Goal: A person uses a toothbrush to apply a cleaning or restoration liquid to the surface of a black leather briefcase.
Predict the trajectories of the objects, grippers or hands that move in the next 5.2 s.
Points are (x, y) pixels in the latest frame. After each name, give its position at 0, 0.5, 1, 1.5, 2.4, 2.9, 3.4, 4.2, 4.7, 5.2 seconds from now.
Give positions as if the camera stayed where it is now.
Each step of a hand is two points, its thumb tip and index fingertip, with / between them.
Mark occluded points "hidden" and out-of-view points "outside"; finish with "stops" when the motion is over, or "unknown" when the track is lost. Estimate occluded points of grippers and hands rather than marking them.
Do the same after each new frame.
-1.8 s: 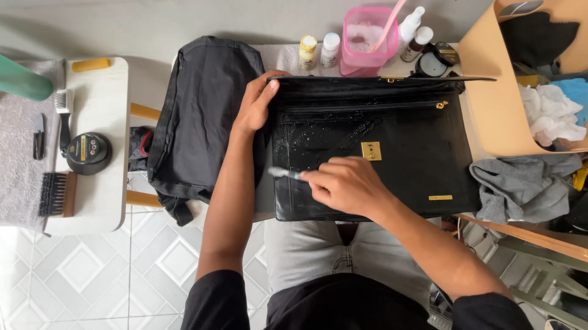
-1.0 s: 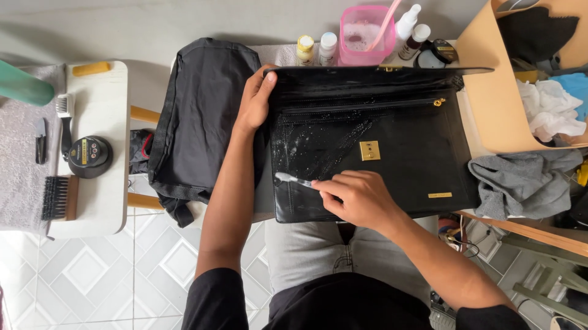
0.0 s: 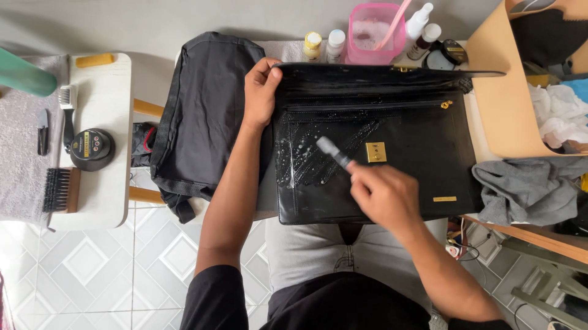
grey and white toothbrush: (340, 158) (346, 141) (318, 146) (306, 148) (344, 139) (326, 143) (344, 141) (368, 162) (426, 31) (399, 21)
right hand: (361, 174)/(349, 168) (365, 160)/(358, 155) (337, 164)/(333, 161) (326, 161)/(319, 157) (360, 159)/(353, 151) (347, 160)/(339, 152) (364, 158)/(356, 151) (389, 181)/(381, 177) (448, 46)/(440, 33) (412, 18)/(404, 28)

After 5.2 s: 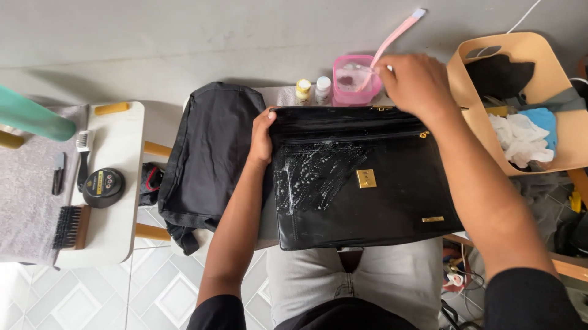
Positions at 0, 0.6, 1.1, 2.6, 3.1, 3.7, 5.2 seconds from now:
grey and white toothbrush: (373, 71) (392, 80) (353, 206) (340, 194) (318, 206) (303, 216) (313, 254)
right hand: (383, 68)/(378, 75) (410, 84)/(402, 77) (373, 219)/(366, 214) (355, 212)/(350, 212) (337, 220)/(334, 221) (321, 231)/(314, 227) (334, 265)/(328, 261)

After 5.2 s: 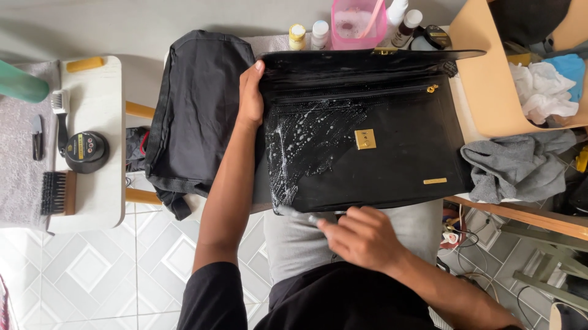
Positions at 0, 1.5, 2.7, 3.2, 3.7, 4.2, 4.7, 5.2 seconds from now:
grey and white toothbrush: (305, 217) (327, 197) (337, 201) (324, 215) (353, 186) (381, 15) (374, 16) (407, 100)
right hand: (327, 228)/(321, 225) (346, 210)/(346, 219) (358, 213)/(357, 216) (349, 225)/(342, 225) (372, 201)/(373, 212) (387, 15)/(379, 20) (389, 12)/(383, 16) (434, 114)/(427, 107)

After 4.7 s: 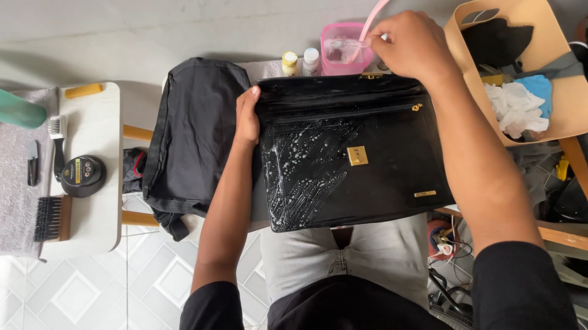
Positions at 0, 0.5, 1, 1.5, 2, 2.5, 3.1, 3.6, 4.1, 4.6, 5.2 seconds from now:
grey and white toothbrush: (360, 44) (395, 119) (389, 141) (365, 139) (340, 148) (342, 139) (334, 137) (320, 141) (310, 135) (299, 142) (382, 34)
left hand: (258, 87)/(265, 99) (256, 85)/(268, 95) (259, 84)/(274, 90) (258, 84)/(273, 91) (254, 86)/(268, 95) stops
right hand: (374, 40)/(368, 44) (420, 131)/(413, 125) (402, 156)/(399, 151) (380, 156)/(381, 156) (359, 161)/(358, 163) (355, 154)/(360, 160) (349, 150)/(351, 152) (336, 156)/(336, 159) (326, 150)/(328, 158) (317, 151)/(319, 158) (400, 47)/(396, 40)

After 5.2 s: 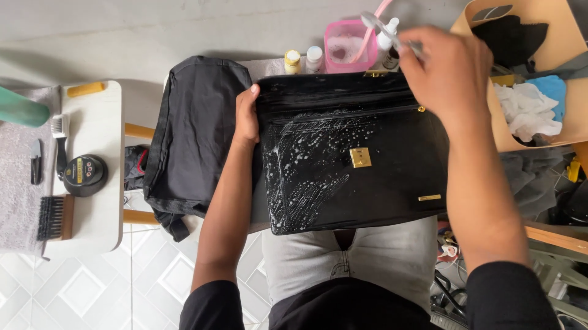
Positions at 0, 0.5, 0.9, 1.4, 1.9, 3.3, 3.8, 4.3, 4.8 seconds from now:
grey and white toothbrush: (388, 33) (358, 42) (408, 52) (309, 131) (298, 137) (285, 126) (283, 124) (304, 120) (380, 127)
left hand: (258, 85)/(270, 95) (258, 90)/(258, 104) (256, 82)/(273, 87) (257, 74)/(276, 82) (256, 74)/(275, 82) (256, 74)/(275, 79) stops
right hand: (406, 47)/(403, 39) (374, 40)/(360, 43) (441, 62)/(427, 55) (326, 146)/(318, 144) (318, 149)/(316, 153) (302, 136)/(296, 140) (299, 129)/(299, 137) (317, 134)/(321, 136) (391, 145)/(391, 145)

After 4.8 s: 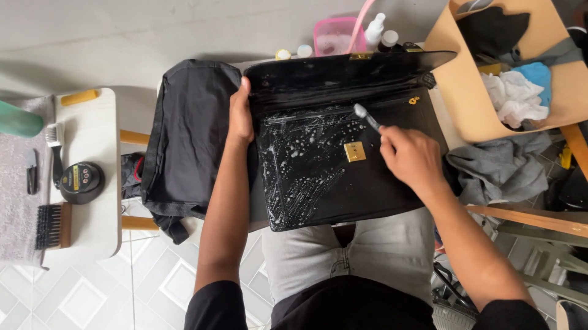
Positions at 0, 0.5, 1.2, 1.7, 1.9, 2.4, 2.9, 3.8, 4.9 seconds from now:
grey and white toothbrush: (372, 121) (369, 147) (414, 70) (338, 41) (359, 34) (400, 96) (353, 123) (364, 118) (368, 120)
left hand: (247, 73)/(267, 76) (246, 71)/(267, 74) (243, 84)/(260, 81) (247, 91)/(255, 100) (247, 91)/(260, 98) (244, 89)/(260, 92) (244, 77)/(266, 86) (244, 77)/(267, 81) (243, 79)/(264, 81)
right hand: (383, 139)/(384, 138) (384, 159)/(381, 157) (433, 90)/(427, 81) (355, 41)/(356, 59) (375, 27)/(383, 42) (430, 109)/(417, 103) (369, 144)/(360, 130) (377, 139)/(367, 124) (383, 136)/(374, 126)

